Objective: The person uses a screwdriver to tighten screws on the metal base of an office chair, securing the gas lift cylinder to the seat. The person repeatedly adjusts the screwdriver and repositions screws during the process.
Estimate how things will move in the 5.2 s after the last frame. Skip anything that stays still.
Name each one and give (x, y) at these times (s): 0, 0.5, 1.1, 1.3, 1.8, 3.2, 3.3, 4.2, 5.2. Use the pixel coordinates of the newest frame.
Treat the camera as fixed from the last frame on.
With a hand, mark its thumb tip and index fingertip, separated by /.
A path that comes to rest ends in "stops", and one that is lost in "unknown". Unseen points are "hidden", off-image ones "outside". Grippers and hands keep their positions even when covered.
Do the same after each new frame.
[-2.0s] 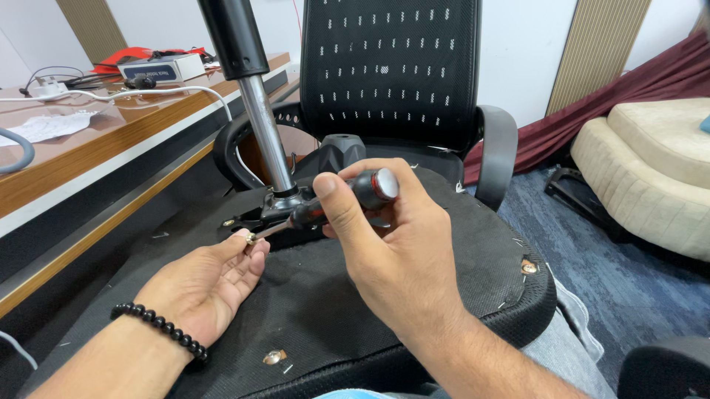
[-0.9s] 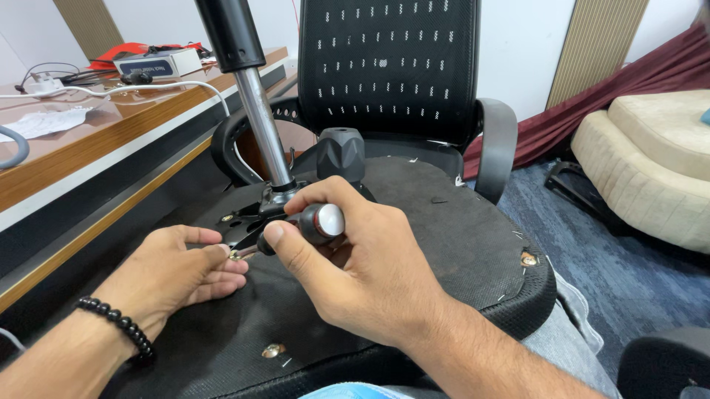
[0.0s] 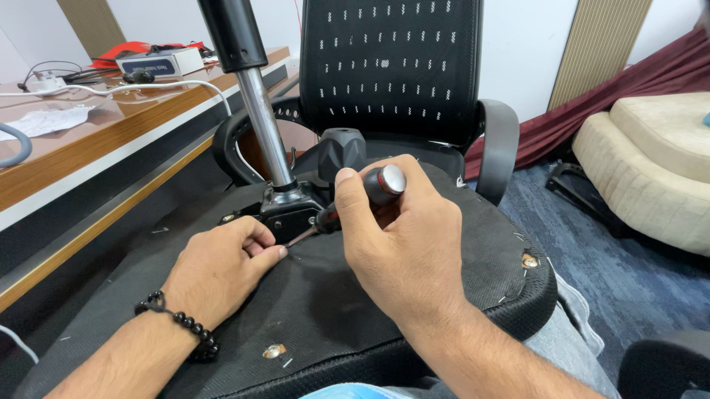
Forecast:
black and red screwdriver with silver cap: (338, 212) (325, 222) (298, 228) (295, 230) (302, 232) (296, 246) (297, 246) (291, 254) (288, 286)
small metal screw: hidden hidden hidden (242, 259) (251, 256) hidden hidden (256, 251) (252, 253)
left hand: (283, 251)/(269, 251) (252, 260)/(237, 266) (240, 265)/(245, 261) (236, 264)/(250, 255) (250, 258)/(250, 255) (256, 255)/(251, 252) (255, 255)/(252, 252) (253, 252)/(252, 247) (249, 256)/(259, 241)
right hand: (345, 178)/(353, 196) (318, 197)/(329, 208) (288, 224)/(302, 216) (280, 230)/(294, 212) (284, 232)/(295, 220) (261, 259)/(278, 236) (261, 261)/(278, 236) (264, 268)/(276, 248) (266, 308)/(290, 281)

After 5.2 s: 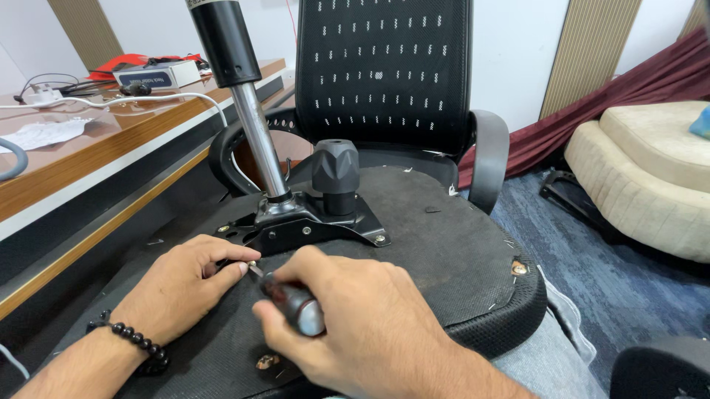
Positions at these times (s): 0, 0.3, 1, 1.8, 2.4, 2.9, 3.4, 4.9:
black and red screwdriver with silver cap: (287, 298) (291, 299) (298, 290) (293, 283) (288, 289) (297, 283) (299, 287) (307, 274)
left hand: (250, 267)/(259, 252) (254, 268)/(255, 257) (252, 265)/(256, 253) (281, 283)/(291, 263) (280, 287)/(292, 263) (282, 283)/(295, 262) (280, 286)/(298, 271) (275, 272)/(263, 256)
right hand: (265, 320)/(289, 292) (268, 316)/(301, 276) (271, 311)/(306, 283) (291, 315)/(290, 282) (280, 335)/(270, 276) (276, 310)/(325, 286) (287, 317)/(328, 292) (304, 295)/(326, 271)

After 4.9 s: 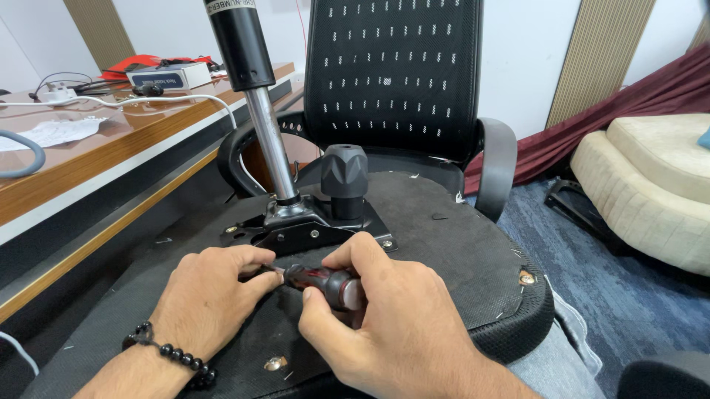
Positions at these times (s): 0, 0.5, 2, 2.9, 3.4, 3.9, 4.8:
black and red screwdriver with silver cap: (315, 282) (320, 274) (311, 261) (295, 224) (305, 242) (289, 246) (287, 259)
left hand: (280, 277)/(268, 261) (294, 273)/(285, 258) (278, 272)/(273, 268) (276, 265)/(276, 266) (271, 276)/(272, 278) (279, 263)/(278, 271) (280, 273)/(276, 278)
right hand: (312, 303)/(334, 279) (323, 263)/(364, 286) (317, 289)/(318, 242) (270, 255)/(283, 200) (272, 261)/(320, 256) (267, 269)/(273, 232) (254, 282)/(275, 241)

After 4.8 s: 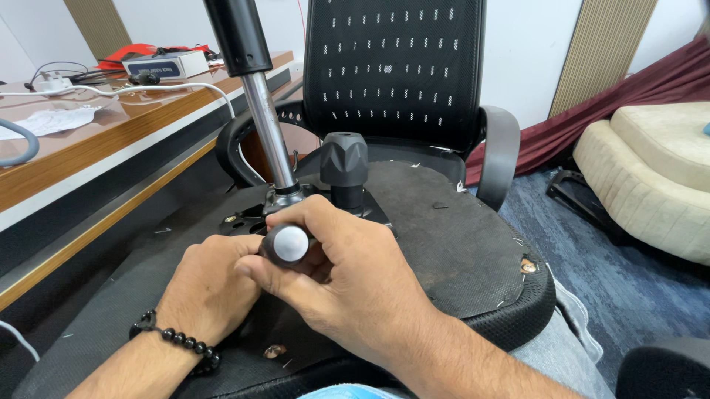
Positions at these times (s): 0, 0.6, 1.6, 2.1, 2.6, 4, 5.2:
black and red screwdriver with silver cap: (284, 245) (289, 262) (261, 251) (263, 244) (259, 266) (279, 264) (269, 228)
left hand: (278, 261)/(273, 266) (285, 259)/(280, 251) (266, 269)/(268, 262) (265, 263)/(265, 265) (263, 272)/(259, 272) (278, 265)/(280, 254) (277, 253)/(264, 264)
right hand: (250, 267)/(271, 227) (245, 281)/(304, 258) (263, 286)/(234, 210) (270, 278)/(244, 209) (257, 292)/(233, 227) (241, 289)/(253, 227) (270, 264)/(266, 195)

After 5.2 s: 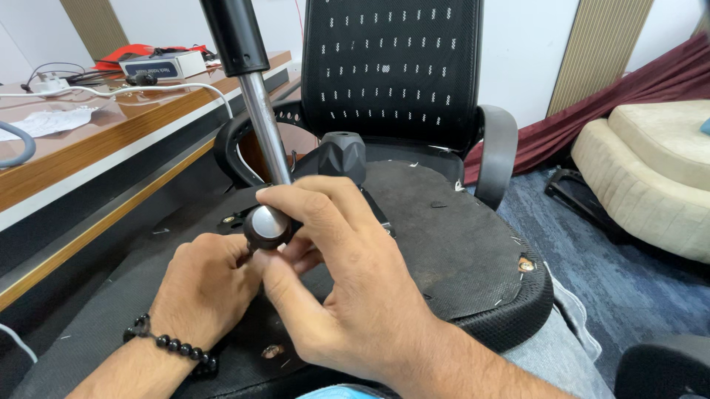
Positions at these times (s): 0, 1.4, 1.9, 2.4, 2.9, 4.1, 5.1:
black and red screwdriver with silver cap: (265, 228) (263, 264) (251, 263) (265, 259) (253, 269) (262, 258) (262, 257)
left hand: (274, 252)/(262, 264) (282, 267)/(287, 247) (273, 267)/(264, 264) (278, 266)/(271, 250) (257, 273)/(245, 279) (278, 263)/(271, 267) (267, 266)/(267, 265)
right hand: (265, 264)/(262, 195) (246, 287)/(278, 253) (252, 297)/(239, 233) (243, 280)/(268, 246) (245, 300)/(223, 227) (245, 283)/(277, 251) (245, 284)/(247, 232)

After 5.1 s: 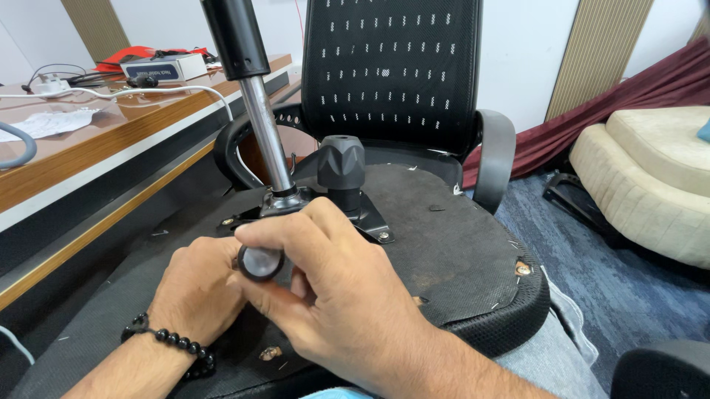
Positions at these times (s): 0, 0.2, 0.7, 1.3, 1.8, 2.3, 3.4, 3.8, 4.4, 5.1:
black and red screwdriver with silver cap: (259, 259) (279, 256) (279, 264) (278, 254) (274, 260) (273, 245) (267, 260) (286, 242) (241, 259) (280, 255)
left hand: (265, 269)/(264, 267) (274, 264)/(274, 254) (274, 270)/(278, 259) (278, 267)/(277, 266) (276, 270)/(272, 269) (269, 262)/(272, 262) (267, 266)/(273, 255) (265, 257)/(273, 262) (255, 277)/(253, 266) (271, 260)/(262, 274)
right hand: (242, 287)/(245, 235) (250, 275)/(296, 251) (226, 286)/(246, 231) (251, 280)/(286, 242) (251, 284)/(234, 233) (259, 270)/(270, 219) (242, 285)/(284, 253) (265, 256)/(302, 249) (238, 296)/(229, 222) (246, 270)/(296, 260)

